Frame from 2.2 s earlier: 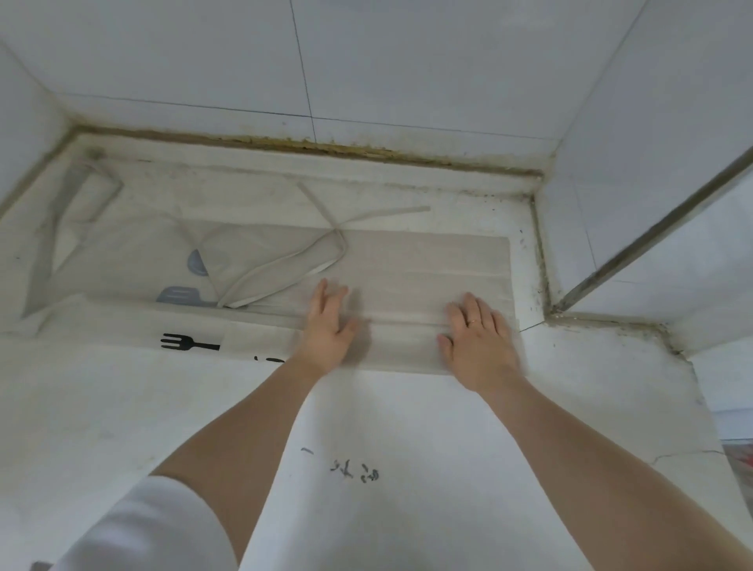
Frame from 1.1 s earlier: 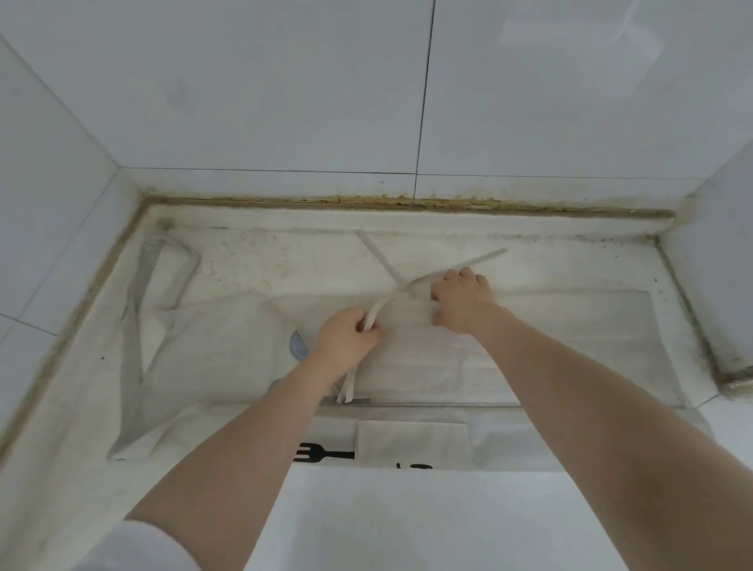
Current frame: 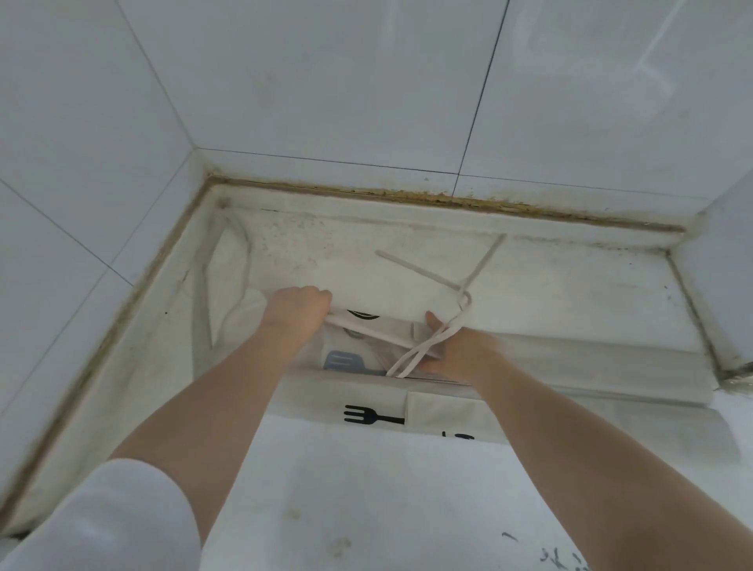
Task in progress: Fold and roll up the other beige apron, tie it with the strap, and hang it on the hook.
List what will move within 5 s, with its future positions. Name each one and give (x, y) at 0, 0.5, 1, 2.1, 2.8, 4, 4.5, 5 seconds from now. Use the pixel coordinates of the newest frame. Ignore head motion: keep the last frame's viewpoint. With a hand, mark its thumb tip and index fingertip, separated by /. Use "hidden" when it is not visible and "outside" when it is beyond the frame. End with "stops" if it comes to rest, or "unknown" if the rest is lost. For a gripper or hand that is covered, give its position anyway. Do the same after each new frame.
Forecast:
beige apron with cutlery print: (406, 374) (399, 371) (410, 375) (407, 373) (435, 381) (408, 369) (418, 368) (442, 353)
left hand: (307, 305)/(315, 295) (257, 314)/(257, 300) (400, 394)/(387, 350) (507, 394)/(483, 360) (414, 344)/(417, 336) (220, 312)/(228, 301) (205, 292)/(219, 297) (257, 305)/(245, 294)
right hand: (411, 359)/(426, 308) (424, 335)/(440, 289) (435, 359)/(413, 334) (596, 379)/(590, 342) (449, 363)/(433, 335) (364, 334)/(366, 315) (367, 340)/(348, 299) (412, 331)/(406, 287)

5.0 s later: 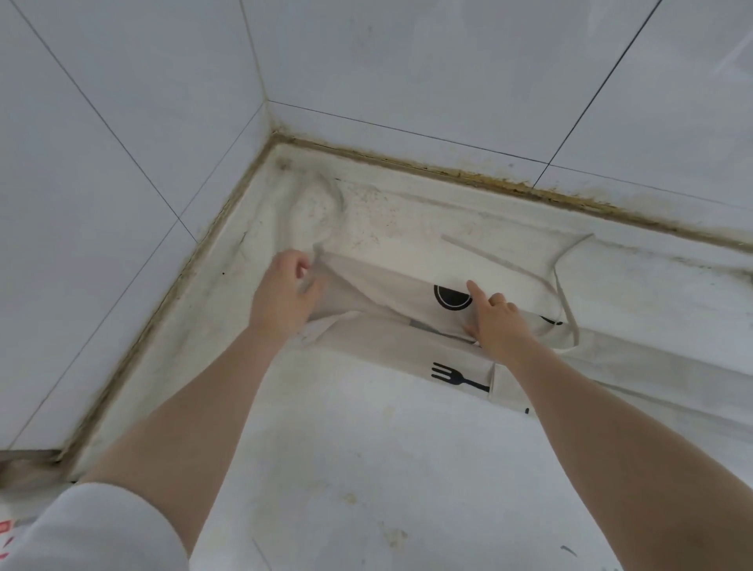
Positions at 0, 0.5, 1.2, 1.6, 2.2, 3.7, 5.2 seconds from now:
beige apron with cutlery print: (512, 353) (518, 357) (521, 356) (482, 348) (522, 372) (509, 346) (481, 353)
left hand: (322, 278)/(310, 264) (297, 307)/(285, 281) (295, 297)/(268, 263) (441, 343)/(420, 319) (471, 376)/(476, 365) (477, 314)/(455, 322) (592, 366)/(561, 325)
right hand: (473, 325)/(471, 279) (462, 336)/(446, 313) (442, 341)/(447, 328) (488, 366)/(498, 331) (558, 412)/(562, 384) (551, 316)/(548, 334) (572, 355)/(568, 341)

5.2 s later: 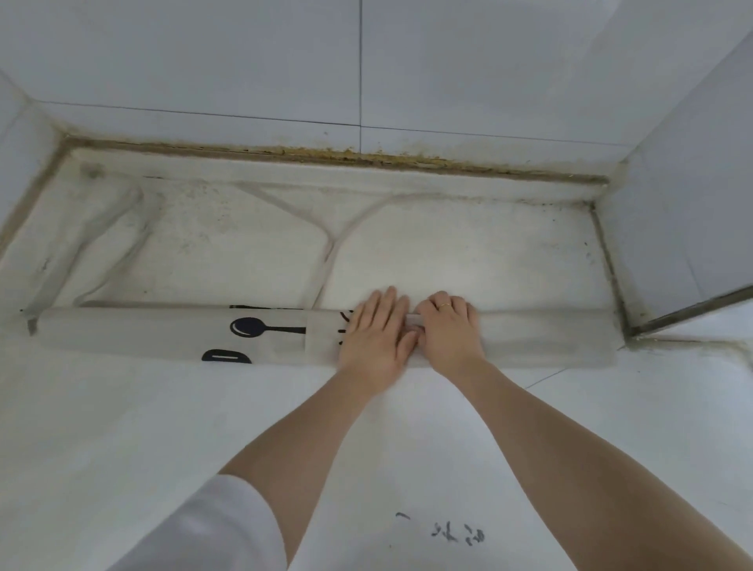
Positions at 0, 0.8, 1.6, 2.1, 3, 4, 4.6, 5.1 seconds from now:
beige apron with cutlery print: (324, 337) (333, 338) (327, 340) (314, 338) (276, 338) (305, 315) (280, 311) (299, 311)
left hand: (416, 331)/(404, 291) (538, 347)/(539, 330) (495, 348)/(480, 320) (487, 343)/(478, 338) (383, 344)/(393, 341) (395, 375)/(405, 375) (332, 351)/(320, 338) (333, 363)/(336, 361)
right hand: (416, 319)/(418, 305) (555, 325)/(561, 314) (500, 320)/(513, 325) (507, 328)/(491, 328) (416, 317)/(417, 321) (414, 350)/(394, 358) (351, 323)/(373, 336) (378, 338)/(351, 349)

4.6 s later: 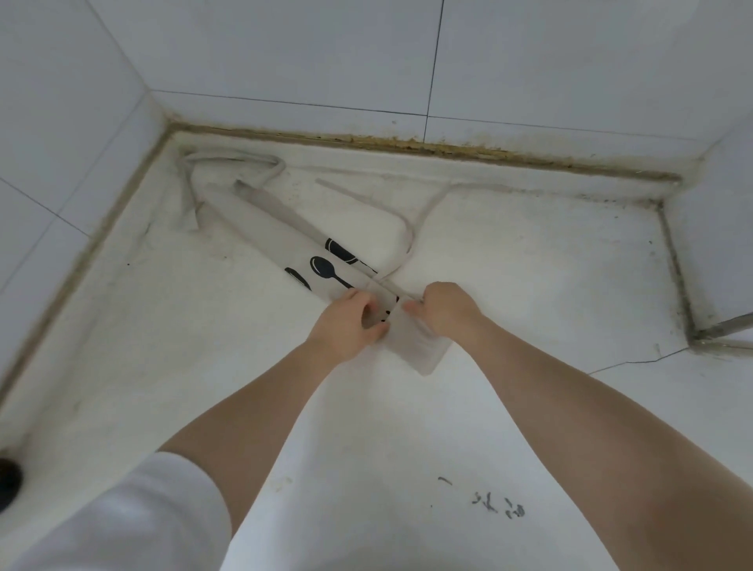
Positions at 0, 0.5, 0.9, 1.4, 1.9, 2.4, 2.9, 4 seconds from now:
beige apron with cutlery print: (341, 283) (359, 284) (346, 267) (345, 272) (360, 269) (365, 289) (367, 293) (376, 264)
left hand: (386, 323)/(375, 311) (386, 336)/(388, 334) (370, 272)/(368, 283) (384, 320)/(374, 292) (389, 334)/(355, 255) (353, 322)/(361, 318) (356, 294)/(362, 323) (361, 242)/(366, 253)
right hand: (405, 300)/(424, 315) (431, 314)/(405, 322) (393, 307)/(399, 317) (401, 310)/(409, 297) (423, 301)/(417, 292) (391, 389)/(374, 303) (386, 342)/(382, 324) (386, 262)/(391, 259)

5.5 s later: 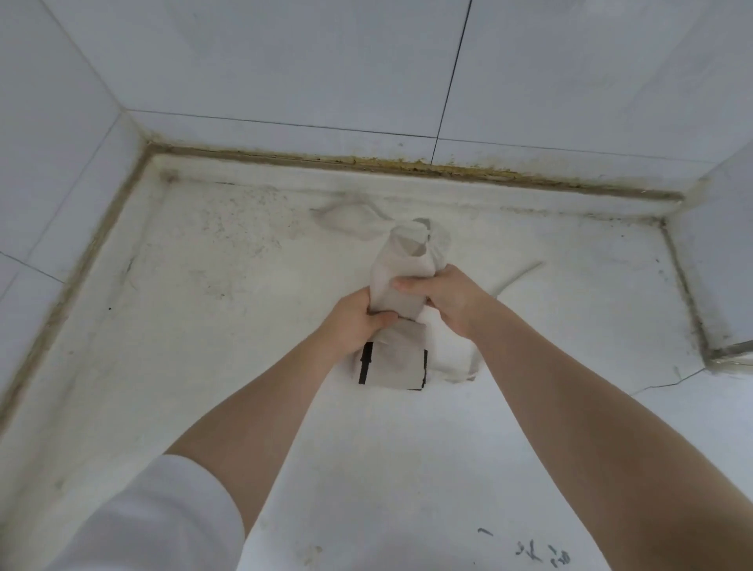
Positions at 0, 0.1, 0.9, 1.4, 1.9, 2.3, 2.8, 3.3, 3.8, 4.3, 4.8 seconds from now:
beige apron with cutlery print: (398, 324) (396, 318) (403, 353) (398, 367) (371, 309) (411, 297) (415, 335) (395, 337) (389, 377) stops
left hand: (395, 313)/(396, 296) (384, 304)/(389, 294) (421, 350)/(399, 320) (400, 345)/(380, 321) (339, 308)/(345, 289) (394, 318)/(417, 314) (413, 323)/(409, 299) (364, 327)/(383, 305) (365, 374)/(367, 377) (371, 370)/(371, 385) (365, 369)/(370, 367)
right hand: (392, 284)/(390, 270) (393, 284)/(389, 268) (392, 334)/(383, 327) (411, 267)/(397, 279) (450, 278)/(448, 310) (439, 273)/(413, 295) (455, 269)/(429, 290) (412, 344)/(415, 350) (401, 342)/(410, 374) (385, 373)/(371, 368) (378, 362)/(393, 376)

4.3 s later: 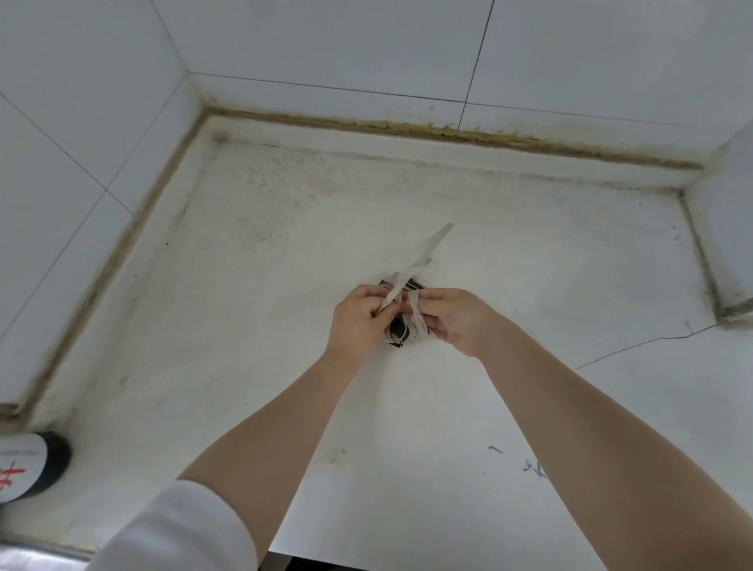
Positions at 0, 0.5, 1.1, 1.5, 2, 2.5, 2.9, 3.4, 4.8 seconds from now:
beige apron with cutlery print: (404, 314) (408, 310) (414, 300) (423, 303) (426, 301) (416, 308) (413, 309) (408, 297) (416, 325)
left hand: (395, 305)/(395, 318) (391, 304)/(395, 302) (411, 292)/(415, 292) (432, 278)/(424, 303) (409, 287)/(402, 305) (379, 289)/(380, 292) (376, 286)/(377, 288) (349, 288)/(360, 287) (415, 301)/(426, 328)
right hand: (409, 306)/(396, 301) (403, 295)/(416, 304) (412, 263)/(405, 278) (416, 249)/(408, 239) (439, 253)/(447, 204) (416, 275)/(424, 278) (411, 291)/(424, 294) (427, 281)/(426, 279) (437, 309)/(424, 262)

